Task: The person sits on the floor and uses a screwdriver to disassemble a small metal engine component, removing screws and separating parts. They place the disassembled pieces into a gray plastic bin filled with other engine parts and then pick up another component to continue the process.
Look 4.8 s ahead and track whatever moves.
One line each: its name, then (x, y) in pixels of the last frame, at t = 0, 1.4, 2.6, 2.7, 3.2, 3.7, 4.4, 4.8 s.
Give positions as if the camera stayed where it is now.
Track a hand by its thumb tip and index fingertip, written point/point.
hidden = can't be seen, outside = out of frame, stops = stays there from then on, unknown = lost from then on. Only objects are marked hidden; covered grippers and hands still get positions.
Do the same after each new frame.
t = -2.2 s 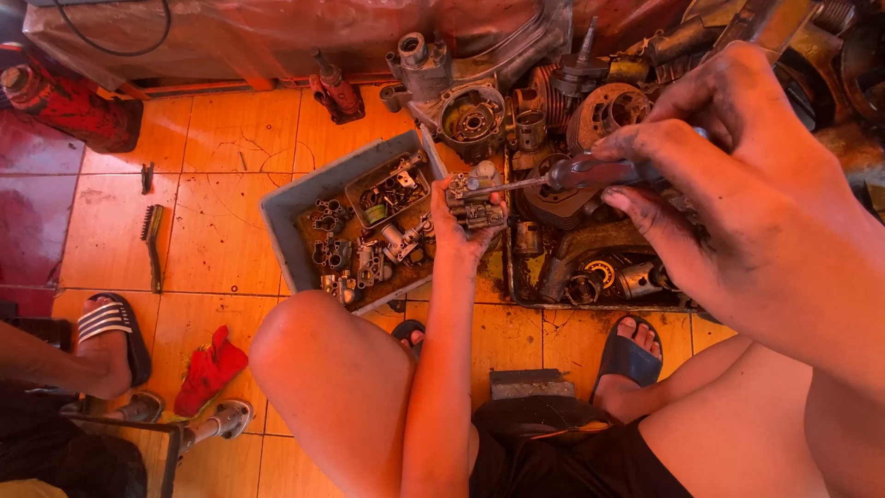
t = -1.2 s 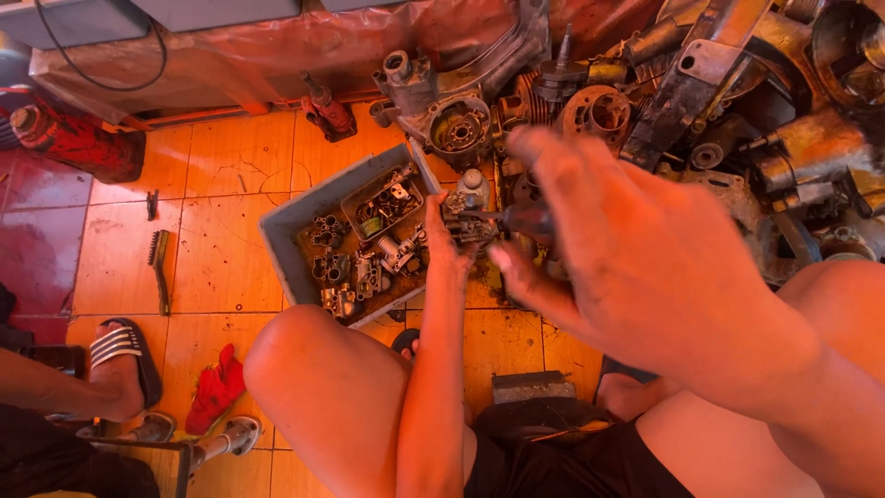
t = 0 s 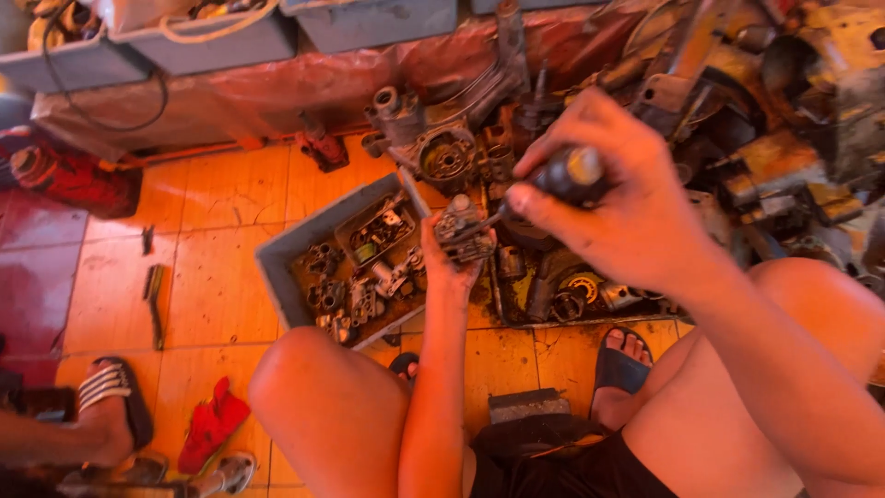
screwdriver with dark handle: (532, 191) (546, 231) (533, 228) (521, 230) (526, 229) (518, 234) (487, 240) (483, 232)
small metal carburetor: (462, 235) (457, 236) (458, 239) (457, 242) (448, 247) stops
left hand: (436, 215)/(460, 205) (433, 211)/(448, 206) (430, 213)/(440, 212) (431, 215)/(441, 217) (420, 218)/(431, 215) (422, 219)/(434, 220) (423, 219)/(434, 217) (414, 223)/(427, 218)
right hand: (512, 200)/(524, 174) (585, 240)/(605, 212) (554, 234)/(575, 211) (536, 224)/(562, 211) (591, 249)/(555, 221) (579, 258)/(572, 215) (540, 275)/(507, 232) (504, 249)/(513, 219)

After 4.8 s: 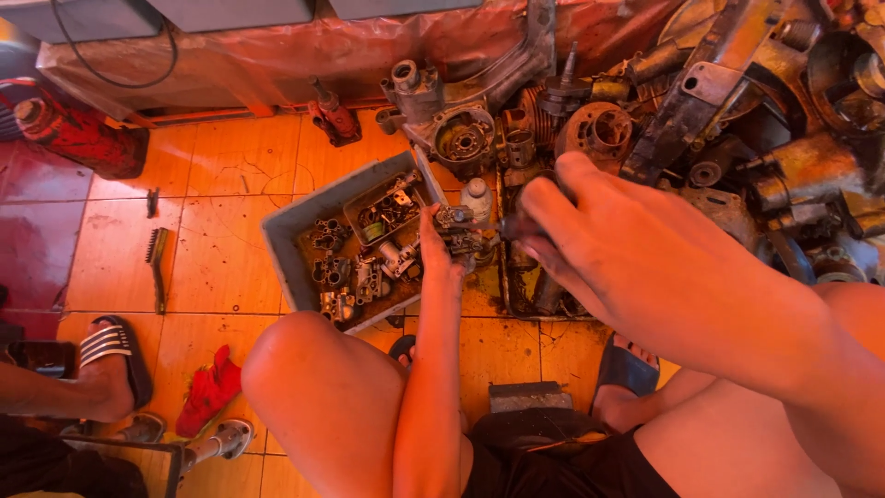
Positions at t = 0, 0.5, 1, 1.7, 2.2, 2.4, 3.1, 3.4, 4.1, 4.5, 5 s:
screwdriver with dark handle: (512, 228) (525, 233) (533, 225) (523, 234) (520, 219) (528, 228) (516, 228) (528, 222) (522, 235) (525, 231) (534, 227)
left hand: (428, 209)/(442, 205) (438, 208)/(448, 207) (444, 205)/(455, 203) stops
right hand: (534, 249)/(546, 217) (578, 262)/(575, 221) (555, 191)/(591, 170) (564, 268)/(534, 208) (563, 238)/(533, 172) (515, 248)/(551, 116) (566, 256)/(510, 184) (545, 226)/(542, 170) (489, 266)/(536, 147) (519, 278)/(538, 151) (520, 224)/(592, 128)

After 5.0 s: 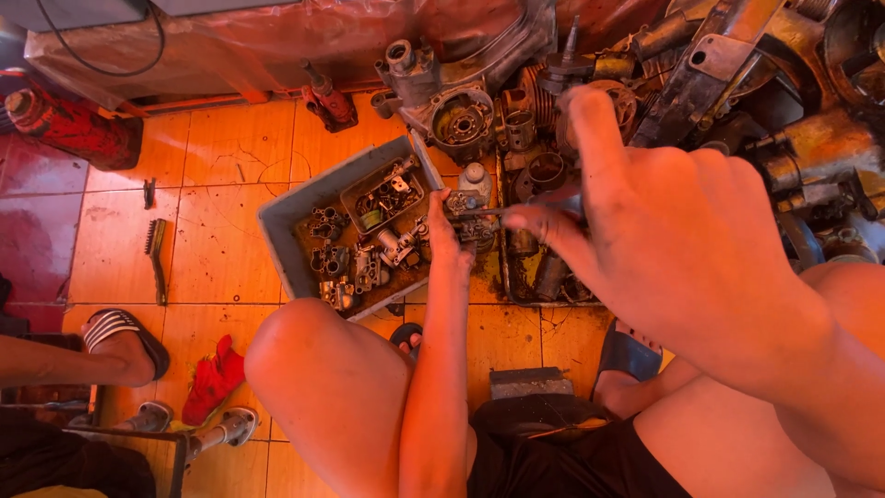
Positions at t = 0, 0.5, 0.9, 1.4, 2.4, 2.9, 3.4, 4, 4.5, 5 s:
screwdriver with dark handle: (534, 208) (536, 207) (527, 212) (522, 212) (537, 219) (539, 215) (580, 210) (623, 141) (586, 188) (567, 205)
left hand: (447, 188)/(457, 191) (443, 191)/(455, 191) (444, 189)/(458, 190) (443, 189)/(453, 191) (444, 190)/(454, 191) (446, 189)/(458, 190) (443, 189)/(452, 189) (444, 173)/(471, 179) (432, 177)/(471, 186) (457, 188)/(508, 191)
right hand: (519, 205)/(594, 102) (503, 206)/(586, 102) (529, 259)/(523, 139) (528, 261)/(524, 150) (531, 215)/(590, 142) (554, 228)/(575, 190) (630, 217)/(646, 190) (644, 148)/(628, 167) (597, 199)/(587, 201) (552, 237)/(547, 229)

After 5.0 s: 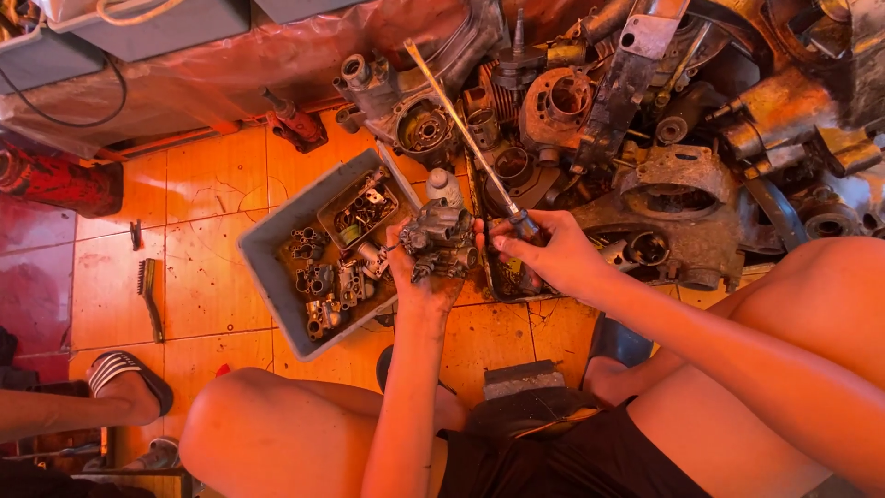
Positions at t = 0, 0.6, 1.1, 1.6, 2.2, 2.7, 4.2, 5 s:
screwdriver with dark handle: (514, 212) (523, 214) (584, 258) (566, 266) (558, 265) (556, 262) (532, 260) (524, 266)
small metal carburetor: (441, 241) (434, 247) (410, 243) (407, 245) (405, 245) (409, 249) stops
left hand: (406, 208)/(462, 202) (400, 210)/(448, 193) (378, 215)/(431, 202) (375, 224)/(422, 207) (370, 223)/(409, 209) (378, 222)/(413, 211) (384, 224)/(425, 212) (383, 221)/(425, 213)
right hand: (503, 246)/(499, 239) (549, 243)/(529, 208) (631, 275)/(607, 250) (597, 283)/(581, 264) (598, 236)/(579, 235) (593, 290)/(582, 229) (589, 298)/(563, 261) (572, 306)/(549, 269)

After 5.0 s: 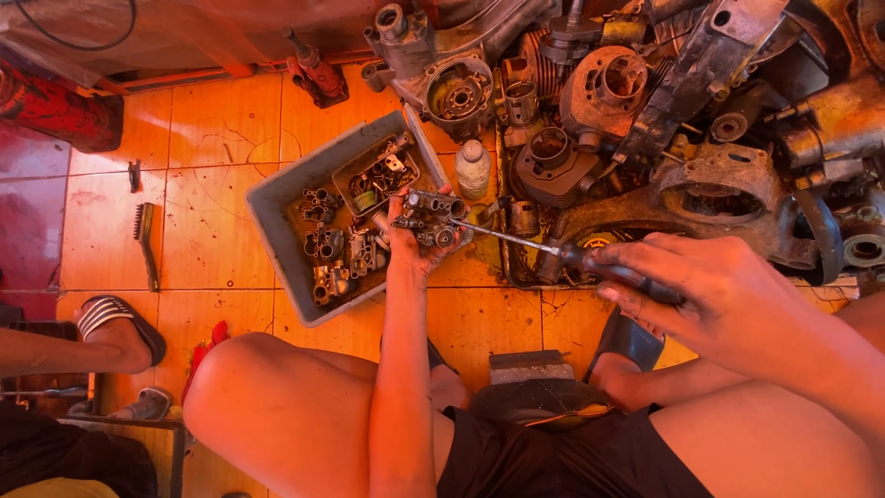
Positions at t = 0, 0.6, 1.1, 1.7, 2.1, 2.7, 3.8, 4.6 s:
screwdriver with dark handle: (567, 253) (545, 255) (534, 240) (543, 224) (558, 223) (554, 237) (568, 238) (562, 237)
right hand: (616, 302)/(595, 260) (560, 331)/(584, 221) (556, 282)/(586, 199) (559, 250)/(605, 183) (562, 248)/(618, 122) (588, 256)/(625, 235) (598, 241)/(647, 211) (556, 289)/(606, 185)

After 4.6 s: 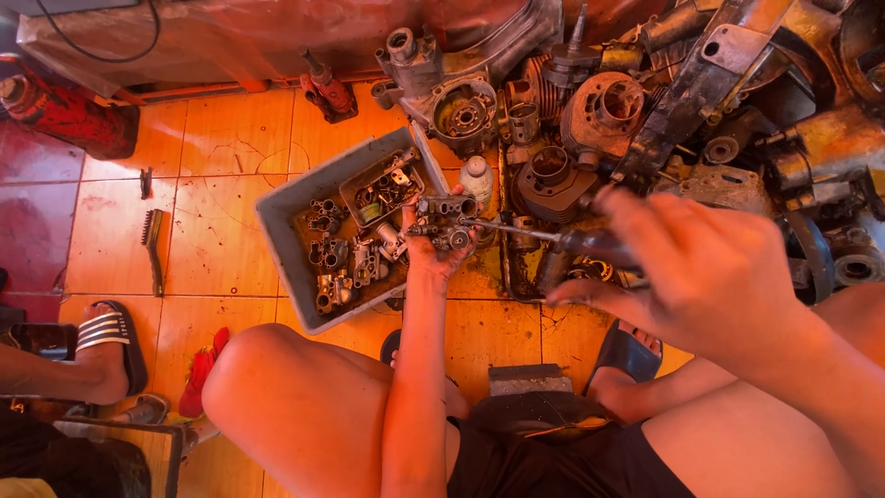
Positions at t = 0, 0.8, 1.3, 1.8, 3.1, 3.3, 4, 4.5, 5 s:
right hand: (560, 290)/(607, 191) (603, 289)/(573, 221) (609, 299)/(588, 178) (581, 259)/(645, 122) (618, 280)/(612, 193) (600, 262)/(630, 124) (607, 284)/(607, 198) (576, 280)/(616, 152) (601, 243)/(622, 178)

